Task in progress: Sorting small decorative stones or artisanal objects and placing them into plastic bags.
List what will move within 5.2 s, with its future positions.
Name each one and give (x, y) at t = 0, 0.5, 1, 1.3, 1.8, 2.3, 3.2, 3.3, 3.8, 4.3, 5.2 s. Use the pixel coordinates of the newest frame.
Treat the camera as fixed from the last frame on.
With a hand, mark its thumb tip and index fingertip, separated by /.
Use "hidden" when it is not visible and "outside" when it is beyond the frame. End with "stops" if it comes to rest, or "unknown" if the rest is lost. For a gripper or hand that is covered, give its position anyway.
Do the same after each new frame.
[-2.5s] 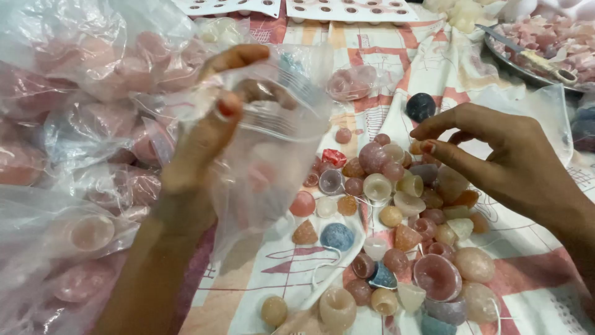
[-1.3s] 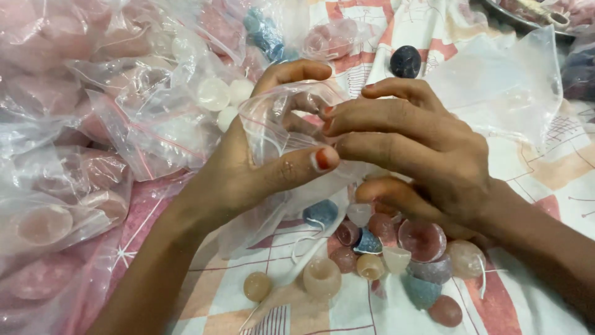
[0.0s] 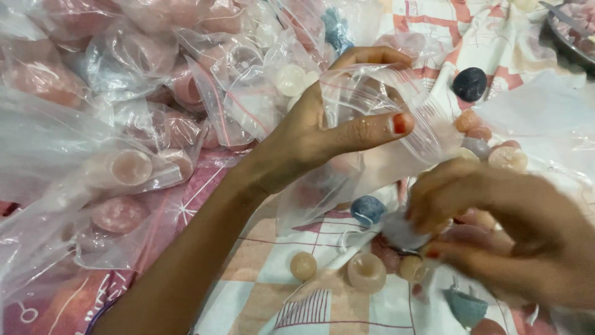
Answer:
small clear zip bag: (363, 149) (354, 147) (371, 160) (369, 162) (450, 183) (446, 201) (424, 187) (414, 182) (405, 183) (406, 181) (408, 188)
lavender-grey stone cup: (404, 230) (486, 156) (316, 204) (316, 192) hidden hidden (449, 255) (440, 243) (435, 236) (436, 236) (438, 240)
cream stone cup: (366, 272) (438, 181) (448, 185) (453, 186) (460, 189) (464, 187) (457, 210) (457, 200) (445, 199) (443, 197) (439, 197)
left hand: (402, 135)/(401, 63) (402, 150)/(402, 59) (399, 191)/(406, 77) (385, 158)/(421, 72) (442, 174)/(423, 70) (438, 205)/(436, 147) (390, 127)/(392, 109) (378, 111)/(379, 93) (367, 118)/(359, 105) (378, 115)/(366, 114) (393, 134)/(387, 132)
right hand: (429, 259)/(415, 231) (456, 215)/(442, 190) (437, 187)/(427, 110) (442, 194)/(433, 159) (511, 116)/(522, 112) (509, 126)/(505, 129) (496, 128)/(495, 102) (498, 124)/(488, 103) (493, 124)/(477, 110) (494, 122)/(481, 129) (482, 135)/(475, 141)

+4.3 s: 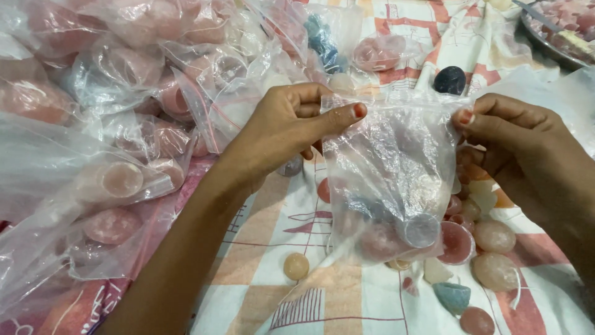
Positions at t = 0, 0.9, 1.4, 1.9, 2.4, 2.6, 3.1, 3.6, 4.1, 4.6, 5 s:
small clear zip bag: (390, 179) (392, 186) (391, 186) (393, 191) (391, 197) (392, 196) (391, 188) (311, 132) (226, 72) stops
lavender-grey stone cup: (419, 230) (420, 234) (424, 236) (423, 236) (422, 235) (421, 237) (412, 242) hidden hidden hidden hidden
cream stone cup: (426, 192) (421, 192) (420, 193) (419, 193) (410, 190) (408, 193) (402, 200) hidden hidden hidden hidden
pile of colourful stone cups: (456, 214) (456, 214) (456, 214) (456, 214) (456, 214) (456, 214) (456, 214) (456, 214) (417, 196) (415, 200) (411, 214)
left hand: (357, 116)/(347, 116) (372, 133)/(367, 132) (372, 129)/(373, 123) (377, 136)/(374, 121) (383, 143)/(380, 134) (384, 145)/(373, 142) (367, 128)/(362, 141) (224, 33)/outside (370, 174)/(364, 122) (374, 179)/(362, 144) (378, 167)/(365, 118)
right hand: (469, 117)/(457, 125) (457, 130)/(451, 136) (462, 131)/(450, 131) (457, 138)/(447, 134) (452, 147)/(443, 154) (452, 145)/(441, 153) (487, 111)/(453, 135) (491, 102)/(459, 123) (436, 147)/(420, 122) (414, 176)/(410, 165) (424, 159)/(406, 144)

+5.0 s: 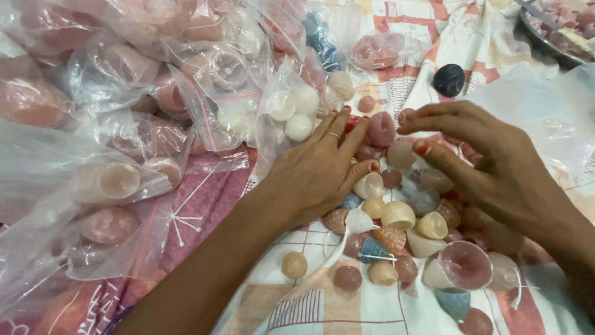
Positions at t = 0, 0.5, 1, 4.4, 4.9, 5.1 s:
pile of colourful stone cups: (409, 209) (412, 214) (417, 212) (426, 218) stops
left hand: (376, 163)/(364, 115) (379, 165)/(360, 110) (377, 154)/(357, 127) (377, 151)/(371, 155) (385, 145)/(379, 142) (384, 130)/(379, 119)
right hand: (422, 155)/(404, 141) (394, 158)/(386, 122) (428, 122)/(417, 103) unknown

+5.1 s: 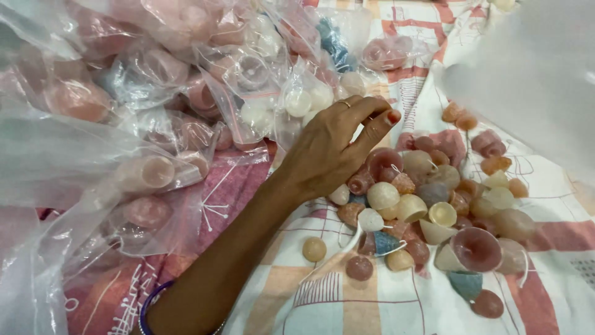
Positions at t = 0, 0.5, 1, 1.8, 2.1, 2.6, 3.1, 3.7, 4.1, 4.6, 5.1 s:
large frosted plastic bag: hidden (406, 75) (386, 74) (425, 107) (432, 106) (431, 112) (423, 116) (442, 97) (426, 103) (490, 68) (517, 64)
clear bag of white stone cups: (305, 100) (305, 100) (305, 100) (305, 100) (305, 100) (305, 100) (305, 100) (305, 100) (305, 100) (313, 112) (321, 123)
left hand: (391, 120)/(386, 111) (356, 78)/(357, 69) (338, 93)/(346, 92) (369, 140)/(370, 138) (357, 133)/(364, 129) (386, 159)/(377, 124) (409, 163)/(397, 142) (381, 102)/(372, 114) (409, 138)/(398, 134) (389, 119)/(385, 83) (317, 155)/(328, 82)

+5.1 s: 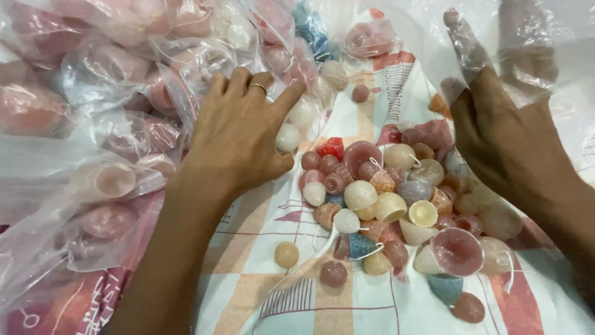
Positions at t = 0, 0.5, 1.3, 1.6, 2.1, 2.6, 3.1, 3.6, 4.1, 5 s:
large frosted plastic bag: (493, 51) (484, 60) (373, 124) (403, 191) (345, 176) (314, 141) (327, 151) (317, 149) (277, 121) (251, 111)
small mauve stone cup: hidden hidden hidden hidden hidden hidden (386, 170) (347, 170) (314, 182) (231, 210)
clear bag of white stone cups: (293, 121) (290, 95) (295, 106) stops
left hand: (290, 155)/(296, 78) (286, 83)/(305, 56) (234, 97)/(251, 26) (407, 314)/(460, 109) (367, 227)/(390, 116) (339, 193)/(341, 81) (349, 200)/(346, 92) (348, 194)/(348, 92) (309, 146)/(297, 50) (220, 100)/(236, 13)
right hand: (455, 98)/(462, 68) (439, 96)/(444, 28) (393, 179)/(393, 167) (378, 229)/(360, 196) (420, 161)/(404, 158) (420, 137)/(406, 133) (395, 178)/(379, 157) (367, 184)/(359, 150) (401, 220)/(390, 206) (352, 279)/(312, 261)

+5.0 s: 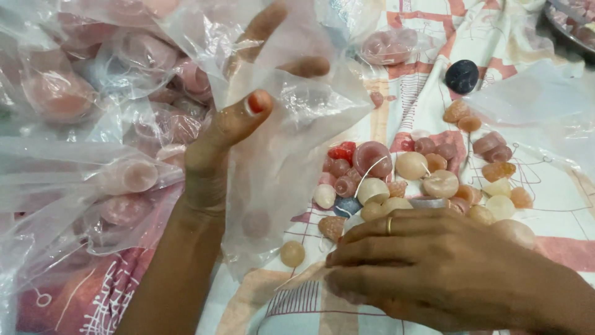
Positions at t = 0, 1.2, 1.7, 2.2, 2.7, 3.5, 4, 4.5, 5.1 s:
large frosted plastic bag: (284, 121) (357, 97) (377, 156) (397, 144) (320, 112) (336, 108) (349, 100) (357, 99) (302, 86)
bunch of three pink stone cups: hidden (490, 103) (450, 147) (409, 149) (299, 178) (311, 177) hidden hidden (277, 180)
small pink stone cup: (478, 238) (478, 238) (478, 238) (478, 238) (478, 238) (448, 229) (467, 126) hidden hidden
left hand: (257, 112)/(273, 16) (376, 143)/(366, 37) (407, 198)/(406, 105) (388, 152)/(410, 115) (313, 81)/(361, 47) (288, 74)/(336, 44) (317, 97)/(351, 48) (324, 96)/(352, 61) (280, 82)/(304, 27)
right hand: (370, 300)/(329, 278) (479, 113)/(484, 77) (444, 144)/(458, 112) (405, 165)/(433, 135) (479, 139)/(478, 136) (438, 240)/(424, 211) (471, 155)/(457, 130) (453, 81)/(461, 51) (343, 203)/(319, 178)

